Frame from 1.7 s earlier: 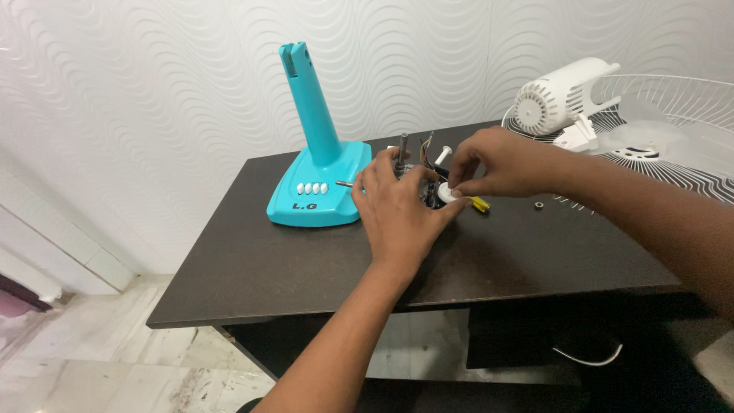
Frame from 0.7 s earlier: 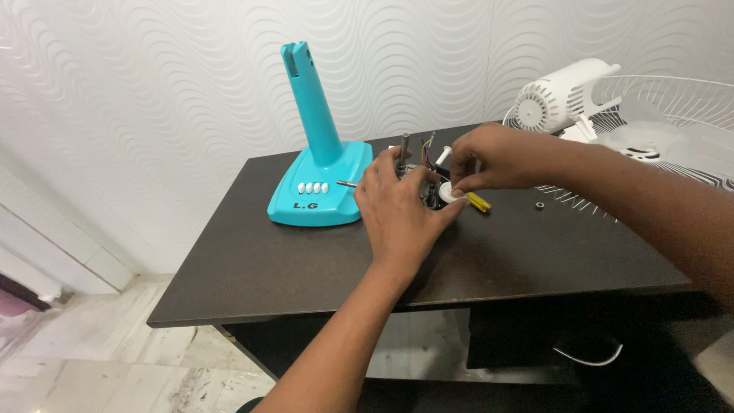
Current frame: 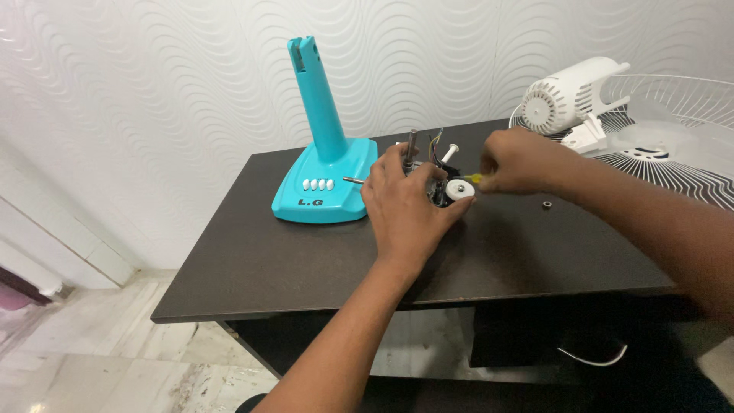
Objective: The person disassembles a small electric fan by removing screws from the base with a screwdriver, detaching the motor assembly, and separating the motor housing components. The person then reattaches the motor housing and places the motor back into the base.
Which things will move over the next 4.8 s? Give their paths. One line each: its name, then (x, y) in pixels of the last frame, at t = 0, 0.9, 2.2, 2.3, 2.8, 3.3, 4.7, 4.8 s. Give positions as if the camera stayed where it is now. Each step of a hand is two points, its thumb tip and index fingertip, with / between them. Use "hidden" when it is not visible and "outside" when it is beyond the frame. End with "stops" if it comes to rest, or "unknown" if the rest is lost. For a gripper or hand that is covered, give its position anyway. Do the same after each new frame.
yellow-handled screwdriver: (475, 179) (492, 145) (479, 145) (477, 147) (476, 154) (481, 151) (472, 164) (479, 160)
right hand: (483, 189)/(493, 175) (519, 127)/(507, 115) (474, 158)/(479, 135) (477, 157)/(487, 135) (474, 157)/(496, 142) (475, 177)/(472, 158) (475, 181)/(475, 168) (477, 182)/(471, 170)

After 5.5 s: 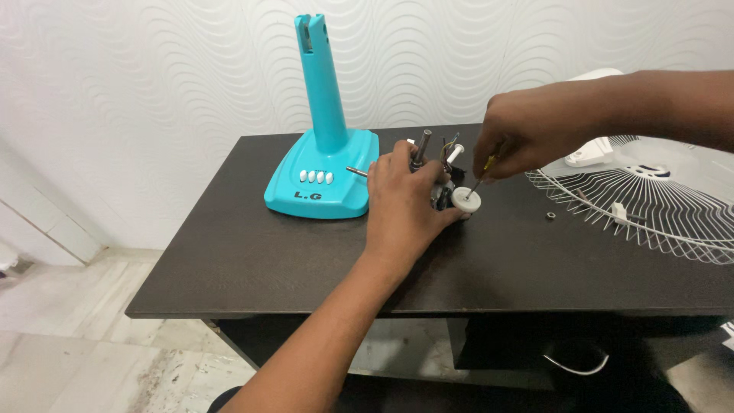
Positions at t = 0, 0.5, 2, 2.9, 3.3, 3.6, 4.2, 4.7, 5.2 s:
grey fan motor with white face plate: (429, 182) (431, 183) (435, 212) (433, 219) (444, 214) (461, 148) (444, 151) (444, 152) (451, 153)
yellow-handled screwdriver: (489, 164) (511, 176) (574, 226) stops
white oscillation pin with black gearbox cover: (453, 159) (453, 159) (453, 159) (446, 168) (510, 135) (561, 121) (576, 109) (517, 87) (498, 101)
left hand: (463, 212)/(442, 180) (465, 221)/(452, 183) (438, 243)/(467, 206) (422, 253)/(428, 206) (428, 247)/(416, 195) (464, 187)/(420, 135) (402, 126)/(472, 144) (402, 130)/(472, 147) (406, 133)/(475, 153)
right hand: (486, 183)/(474, 177) (493, 192)/(490, 187) (469, 240)/(473, 212) (444, 181)/(434, 161) (497, 149)/(496, 142) (566, 117)/(537, 125) (564, 115)/(552, 93) (500, 89)/(498, 72) (480, 115)/(485, 90)

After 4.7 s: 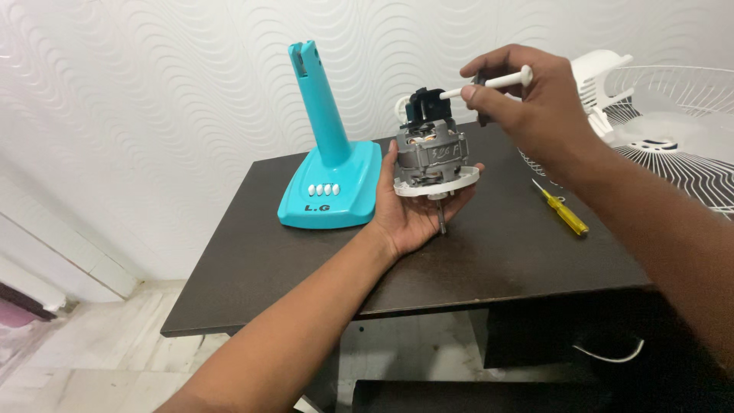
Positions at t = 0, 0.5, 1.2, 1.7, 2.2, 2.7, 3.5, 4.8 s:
grey fan motor with white face plate: (431, 155) (438, 155) (435, 157) (436, 156) (449, 165) stops
white oscillation pin with black gearbox cover: (482, 87) (468, 102) (454, 101) (455, 104) (473, 111) stops
left hand: (389, 139)/(457, 147) (393, 141)/(462, 152) (390, 140)/(459, 148) (392, 141)/(462, 152) (407, 140)/(476, 160) stops
right hand: (468, 92)/(465, 76) (454, 117)/(457, 93) (455, 109)/(476, 73) (461, 131)/(461, 84) (476, 88)/(465, 67) (471, 90)/(469, 78) (463, 108)/(458, 99) (448, 115)/(450, 104)

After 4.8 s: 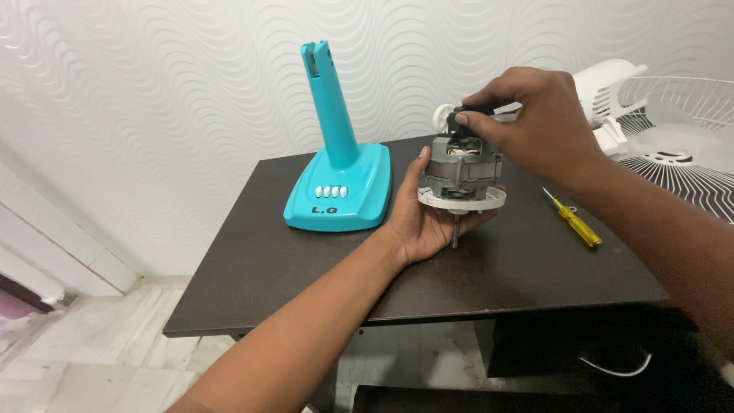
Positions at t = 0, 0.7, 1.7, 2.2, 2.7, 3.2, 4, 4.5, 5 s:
grey fan motor with white face plate: (462, 168) (463, 167) (474, 166) (467, 166) (466, 163) (491, 193) (482, 193) (471, 181) (451, 141)
white oscillation pin with black gearbox cover: (486, 117) (487, 115) (501, 116) hidden hidden hidden hidden hidden hidden
left hand: (420, 145)/(483, 164) (422, 146)/(482, 165) (430, 149)/(495, 176) (412, 146)/(495, 179) (432, 162)/(491, 186) (484, 205)/(491, 231) (481, 183)/(484, 160) (457, 164)/(461, 159) (417, 130)/(453, 130)
right hand: (464, 120)/(466, 108) (463, 117)/(469, 105) (490, 127)/(501, 113) (468, 120)/(486, 119) (495, 138)/(493, 149) (485, 174)/(480, 164) (492, 164)/(491, 144) (500, 145)/(490, 146) (497, 145)/(480, 154)

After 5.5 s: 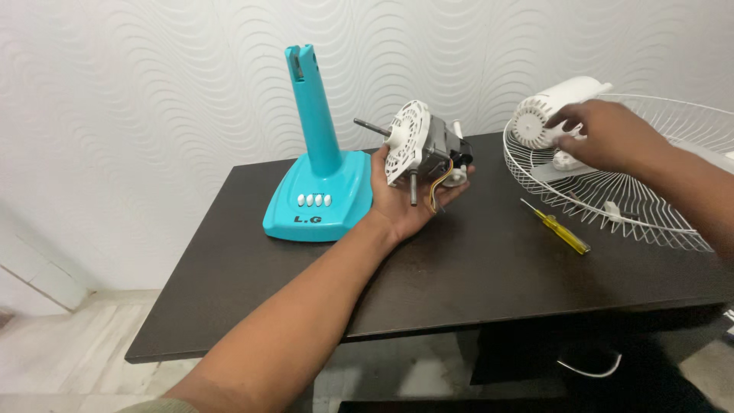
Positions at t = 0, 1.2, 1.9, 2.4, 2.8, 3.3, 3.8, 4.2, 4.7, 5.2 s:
grey fan motor with white face plate: (423, 145) (428, 150) (424, 150) (410, 147) (404, 143) (403, 140) (403, 139) (420, 142) (431, 145) (444, 145)
white plastic neck bracket: (570, 157) (584, 139) (577, 115) (493, 182) (482, 176) (472, 180) (473, 180) (468, 181) (454, 202) (472, 198)
left hand: (386, 141)/(447, 140) (396, 143)/(452, 147) (391, 144)/(442, 145) (383, 145)/(430, 145) (384, 142)/(426, 144) (391, 142)/(425, 145) (395, 143)/(414, 142) (411, 144)/(433, 145) (415, 148)/(437, 148) (429, 152)/(421, 153)
right hand: (553, 142)/(550, 125) (563, 150)/(585, 141) (575, 87)/(576, 105) (500, 166)/(485, 171) (478, 185)/(481, 168) (465, 192)/(471, 177) (464, 192)/(473, 180) (461, 193)/(469, 182) (453, 198)/(458, 199) (464, 198)/(481, 192)

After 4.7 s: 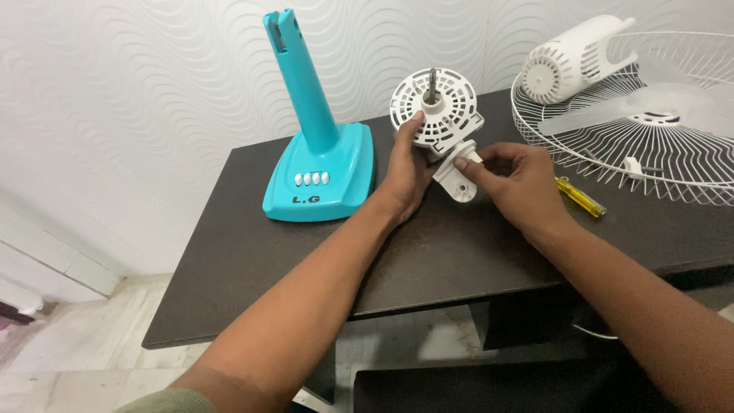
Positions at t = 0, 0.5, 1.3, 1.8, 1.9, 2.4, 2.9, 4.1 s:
grey fan motor with white face plate: (435, 110) (449, 109) (435, 130) (438, 130) (437, 131) (435, 129) (447, 121) (386, 124)
white oscillation pin with black gearbox cover: hidden hidden (426, 80) (427, 81) (426, 83) (413, 90) (400, 98) hidden
white plastic neck bracket: (459, 171) (476, 164) (484, 156) (488, 155) (484, 154) (476, 158) (478, 164) (474, 165)
left hand: (417, 115)/(442, 114) (432, 118)/(425, 120) (440, 163)/(435, 115) (447, 166)/(437, 116) (446, 160)/(437, 117) (444, 147)/(433, 126) (475, 143)/(400, 116) (410, 142)/(377, 105)
right hand: (460, 166)/(466, 167) (473, 166)/(492, 158) (482, 167)/(492, 153) (482, 164)/(502, 152) (480, 165)/(502, 154) (480, 173)/(488, 131) (451, 190)/(500, 103) (513, 166)/(503, 104)

